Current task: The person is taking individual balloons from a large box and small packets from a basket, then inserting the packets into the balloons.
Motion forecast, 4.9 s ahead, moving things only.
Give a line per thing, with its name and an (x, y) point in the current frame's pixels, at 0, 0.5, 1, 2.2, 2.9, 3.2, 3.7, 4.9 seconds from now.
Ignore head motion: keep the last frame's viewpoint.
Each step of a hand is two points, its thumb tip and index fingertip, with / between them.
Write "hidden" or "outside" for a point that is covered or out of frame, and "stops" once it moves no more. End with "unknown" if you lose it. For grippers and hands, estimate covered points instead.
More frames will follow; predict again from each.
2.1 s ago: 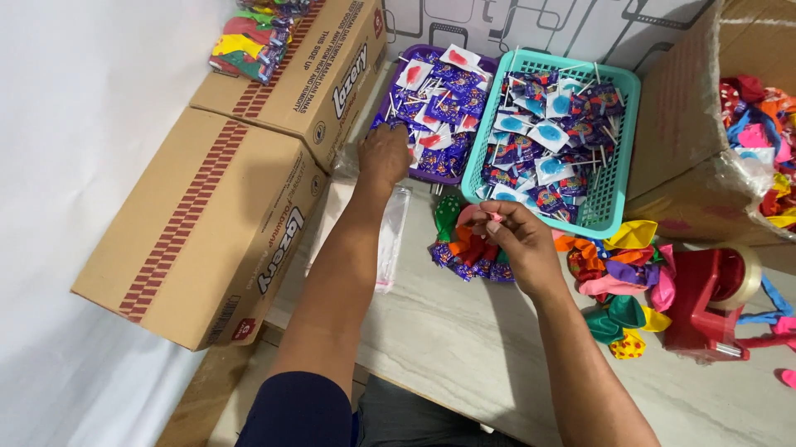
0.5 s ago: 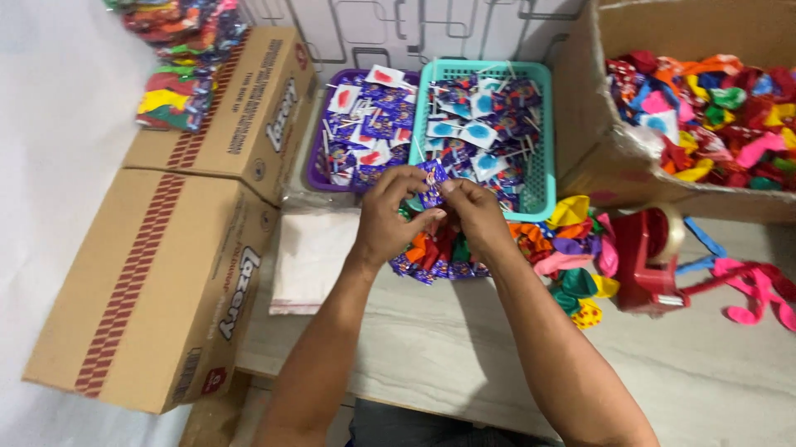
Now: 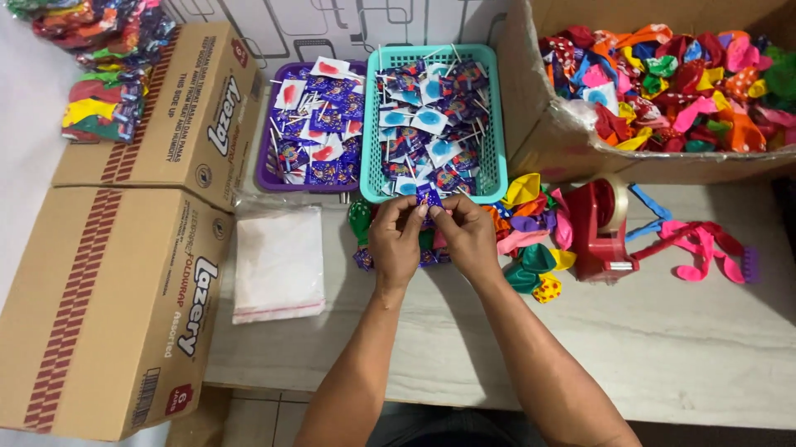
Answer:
pink balloon: hidden (469, 214) (467, 230) (476, 231) (469, 232) (466, 238) (469, 234) (477, 223)
purple lollipop packet: (428, 199) (447, 218) (451, 231) (453, 281) (455, 279) (457, 281) stops
left hand: (419, 206)/(417, 200) (438, 221)/(437, 218) (451, 237)/(447, 223) (455, 272)/(456, 263) (456, 268)/(454, 259) (457, 271)/(455, 249) stops
right hand: (435, 210)/(432, 212) (463, 228)/(458, 213) (465, 239)/(458, 227) (482, 230)/(484, 222) (471, 244)/(471, 239) (465, 257)/(463, 253) (487, 225)/(485, 212) (473, 240)/(499, 198)

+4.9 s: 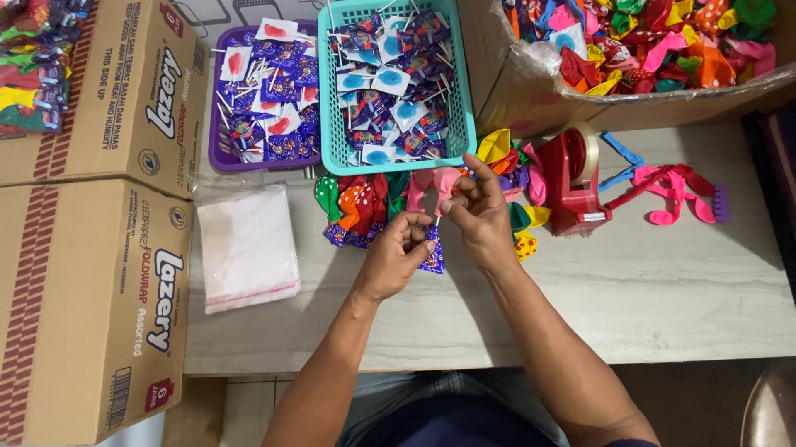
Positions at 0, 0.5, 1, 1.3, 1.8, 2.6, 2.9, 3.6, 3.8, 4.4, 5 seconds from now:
pink balloon: (445, 187) (443, 191) (452, 190) (444, 191) (423, 185) (430, 190) (418, 189) stops
purple lollipop packet: (432, 253) (431, 252) (429, 256) (429, 252) (427, 231) (428, 245) (423, 238) (423, 240) (425, 239) (420, 237) (417, 237)
left hand: (432, 244)/(430, 221) (430, 244)/(434, 208) (432, 244)/(434, 226) (429, 238)/(424, 227) (428, 226)/(419, 217) (425, 235)/(417, 227) (418, 226)/(410, 220) (420, 222)/(420, 226) (418, 227)/(421, 231) (412, 223)/(408, 225) (413, 222)/(409, 222)
right hand: (442, 205)/(467, 159) (456, 206)/(475, 157) (464, 192)/(468, 160) (458, 199)/(462, 168) (433, 229)/(434, 212) (433, 223)/(437, 222) (434, 234)/(435, 234) (426, 236)/(427, 216) (429, 233)/(430, 214) (431, 228)/(429, 223) (428, 235)/(428, 234)

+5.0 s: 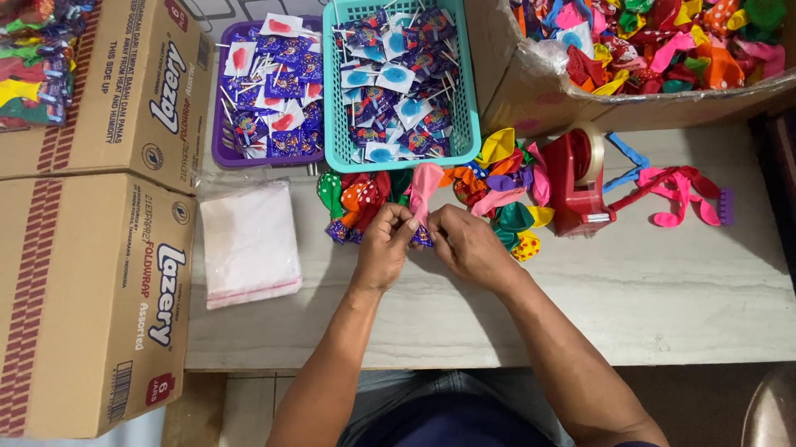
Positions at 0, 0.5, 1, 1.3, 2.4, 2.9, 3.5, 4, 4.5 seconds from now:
pink balloon: (424, 186) (433, 187) (384, 190) (379, 185) stops
purple lollipop packet: (420, 235) (440, 234) (390, 234) (382, 226) (389, 227) (389, 227) hidden hidden hidden
pink balloon: (496, 200) (496, 200) (496, 200) (496, 200) (522, 179) (544, 172) (452, 210) (389, 208) (365, 174)
left hand: (416, 220)/(412, 220) (404, 223)/(405, 223) (366, 223)/(364, 217) (379, 233)/(373, 216) (456, 215)/(452, 209) (469, 212)/(465, 200) (436, 214)/(440, 212) (372, 203)/(371, 198) (291, 142)/(276, 139)
right hand: (431, 233)/(431, 232) (448, 226)/(447, 210) (395, 227)/(390, 205) (390, 221)/(388, 204) (525, 180)/(523, 161) (551, 162)/(550, 153) (472, 196)/(471, 186) (420, 200)/(420, 194) (368, 150)/(359, 149)

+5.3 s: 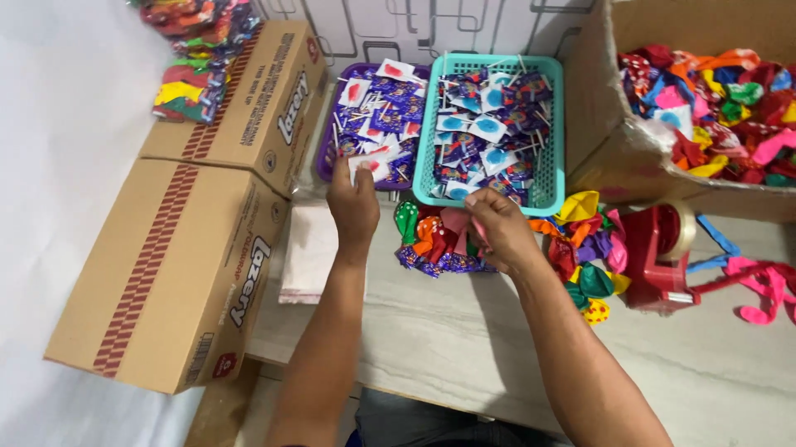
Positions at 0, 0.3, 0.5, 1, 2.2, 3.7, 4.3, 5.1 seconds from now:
pink balloon: (479, 226) (486, 232) (519, 239) (537, 255) hidden (517, 259) (509, 250) (515, 246)
purple and white lollipop packet: (369, 166) (450, 212) (485, 238) (501, 268) (490, 262) (476, 286) (480, 288) (482, 294)
left hand: (366, 168)/(365, 157) (442, 205)/(440, 202) (479, 237)/(473, 234) (496, 257)/(496, 255) (484, 249)/(481, 248) (484, 273)/(491, 272) (489, 271)/(495, 264) (491, 277)/(504, 264)
right hand: (469, 201)/(467, 208) (466, 230)/(472, 218) (491, 233)/(496, 230) (508, 253)/(509, 246) (494, 264)/(492, 252) (525, 251)/(510, 245) (516, 260)/(516, 255) (535, 251)/(525, 227)

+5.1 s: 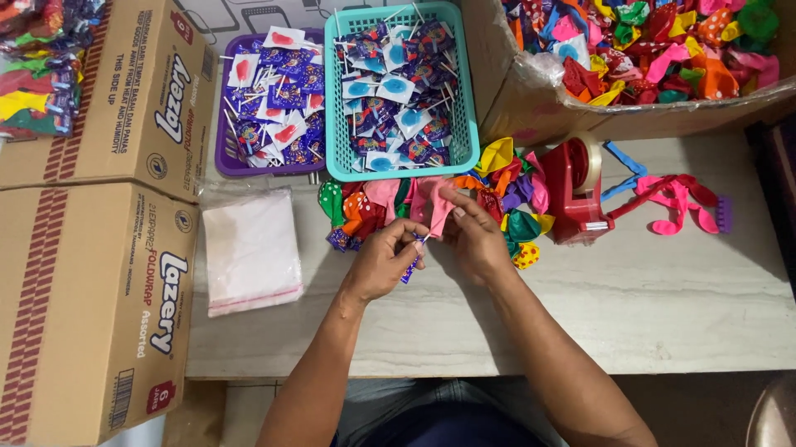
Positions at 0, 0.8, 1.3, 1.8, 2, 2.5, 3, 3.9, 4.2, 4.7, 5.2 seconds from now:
pink balloon: (438, 209) (433, 208) (431, 199) (430, 197) (432, 201) (422, 192) (426, 200) stops
purple and white lollipop packet: (412, 264) (416, 255) (422, 243) (423, 244) (425, 249) (428, 238) (432, 248) (433, 247) (429, 244) (431, 249) (423, 243)
left hand: (418, 245)/(428, 229) (429, 234)/(432, 225) (423, 232)/(423, 221) (421, 229)/(418, 222) (426, 236)/(420, 226) (424, 224)/(420, 224) (427, 229)/(427, 227) (424, 242)/(417, 239) (419, 238)/(416, 228) (424, 242)/(418, 233) (416, 233)/(411, 229)
right hand: (457, 210)/(445, 187) (429, 235)/(441, 190) (432, 230)/(455, 179) (429, 233)/(435, 228) (434, 232)/(436, 231) (430, 240)/(437, 230) (436, 243)/(442, 232) (435, 235)/(439, 229) (436, 237)/(435, 233) (437, 238)/(438, 236) (434, 247)/(434, 243)

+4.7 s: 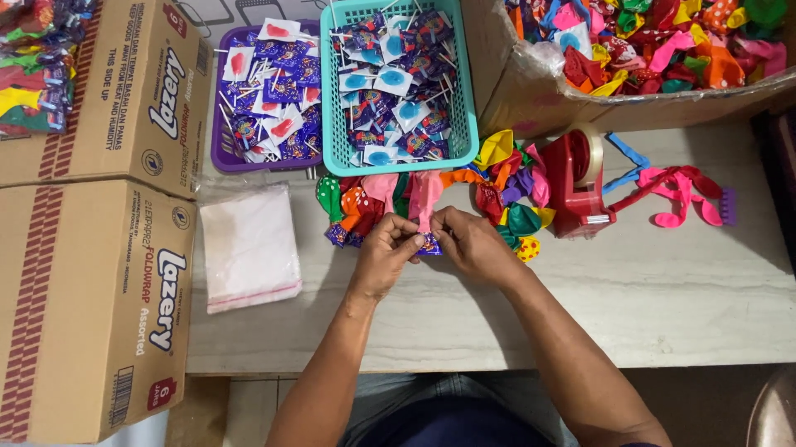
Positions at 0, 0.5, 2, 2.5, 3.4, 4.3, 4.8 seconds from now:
purple and white lollipop packet: (429, 245) (421, 239) (415, 232) (410, 227) hidden hidden hidden
left hand: (422, 237)/(417, 229) (415, 229)/(410, 225) (359, 227)/(360, 228) (354, 228)/(352, 226) (355, 240)/(357, 234) (352, 263)/(367, 240) (347, 252)/(336, 230)
right hand: (435, 234)/(436, 232) (432, 242)/(433, 238) (420, 227)/(426, 217) (413, 219)/(416, 207) (417, 232)/(387, 224) (427, 232)/(390, 225) (428, 232)/(391, 226)

